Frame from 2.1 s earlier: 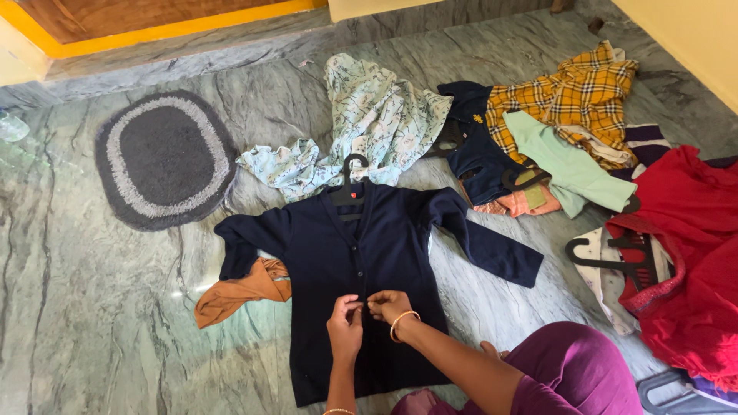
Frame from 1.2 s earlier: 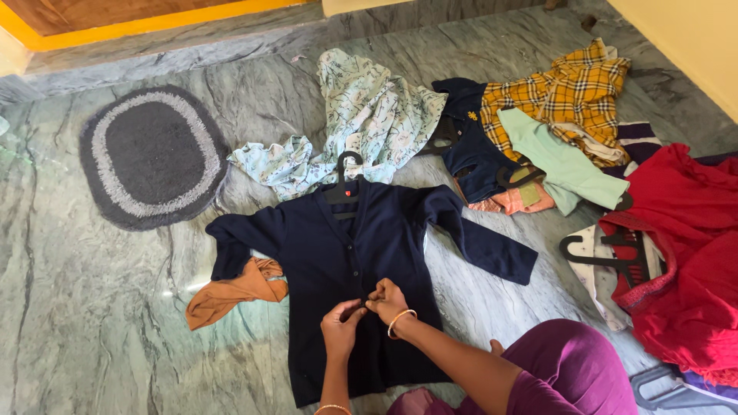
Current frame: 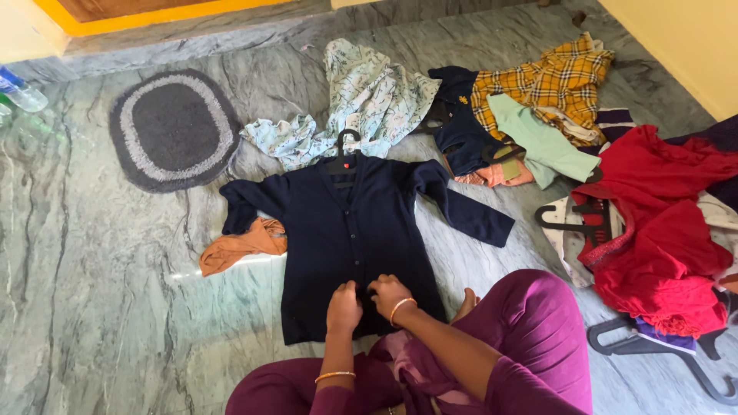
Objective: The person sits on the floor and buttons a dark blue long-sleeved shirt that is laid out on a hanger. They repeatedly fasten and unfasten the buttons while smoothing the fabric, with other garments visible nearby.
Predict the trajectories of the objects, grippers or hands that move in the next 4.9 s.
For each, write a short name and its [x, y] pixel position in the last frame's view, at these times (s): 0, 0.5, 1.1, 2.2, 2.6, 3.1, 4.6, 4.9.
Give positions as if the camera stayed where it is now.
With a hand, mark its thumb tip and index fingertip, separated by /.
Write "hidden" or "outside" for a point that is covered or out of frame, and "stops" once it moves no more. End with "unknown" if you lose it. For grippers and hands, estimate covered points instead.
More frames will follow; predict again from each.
dark blue buttoned shirt on a black hanger: [352, 234] [353, 233] [353, 233] [352, 233] [353, 234] [353, 234] [305, 296] [314, 286]
left hand: [355, 298]/[356, 287] [355, 293]/[352, 289] [351, 294]/[346, 292] [356, 294]/[349, 283] [366, 297]/[357, 283] [369, 296]/[360, 287] [173, 360]/[124, 379] [333, 302]/[314, 282]
right hand: [374, 298]/[372, 290] [371, 294]/[370, 291] [367, 293]/[369, 286] [361, 288]/[367, 287] [366, 291]/[371, 285] [369, 289]/[375, 277] [352, 361]/[346, 350] [414, 303]/[410, 279]

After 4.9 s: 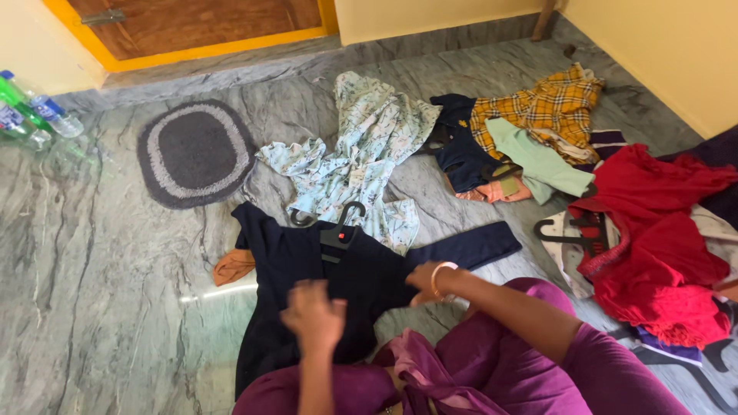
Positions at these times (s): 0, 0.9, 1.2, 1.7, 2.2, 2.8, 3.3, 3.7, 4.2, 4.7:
dark blue buttoned shirt on a black hanger: [321, 288] [327, 304] [324, 302] [328, 305] [327, 304] [334, 273] [383, 213] [376, 191] [360, 240] [361, 243]
left hand: [338, 304]/[320, 284] [392, 336]/[395, 320] [386, 326]/[358, 295] [390, 334]/[359, 301] [389, 326]/[359, 302] [377, 329]/[352, 301] [315, 305]/[311, 291] [243, 252]/[247, 237] [308, 331]/[316, 322] [316, 314]/[303, 284]
right hand: [415, 306]/[411, 284] [434, 275]/[437, 272] [380, 315]/[365, 287] [380, 305]/[374, 275] [399, 292]/[412, 261] [401, 242]/[409, 231] [460, 187]/[465, 181] [445, 174]/[447, 177] [434, 227]/[448, 223] [451, 256]/[467, 219]

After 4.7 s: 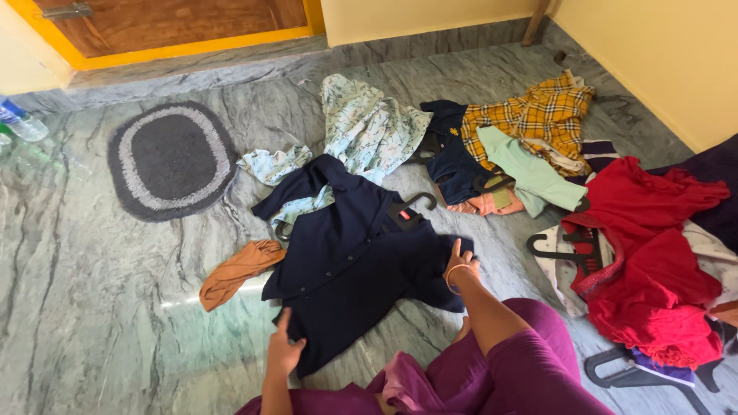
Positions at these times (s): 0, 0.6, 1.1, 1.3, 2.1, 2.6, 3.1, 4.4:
dark blue buttoned shirt on a black hanger: [352, 263] [362, 268] [367, 268] [365, 267] [323, 307] [319, 304] [319, 299] [321, 298]
left hand: [303, 339]/[289, 307] [310, 367]/[314, 357] [313, 307]/[293, 313] [318, 307]/[299, 304] [354, 309]/[354, 294] [348, 298]/[341, 295] [344, 302]/[341, 304] [346, 302]/[346, 302]
right hand: [444, 275]/[461, 237] [520, 225]/[548, 219] [404, 310]/[402, 285] [415, 337]/[398, 304] [388, 354]/[389, 337] [363, 309]/[360, 289] [349, 310]/[354, 300] [357, 304]/[357, 301]

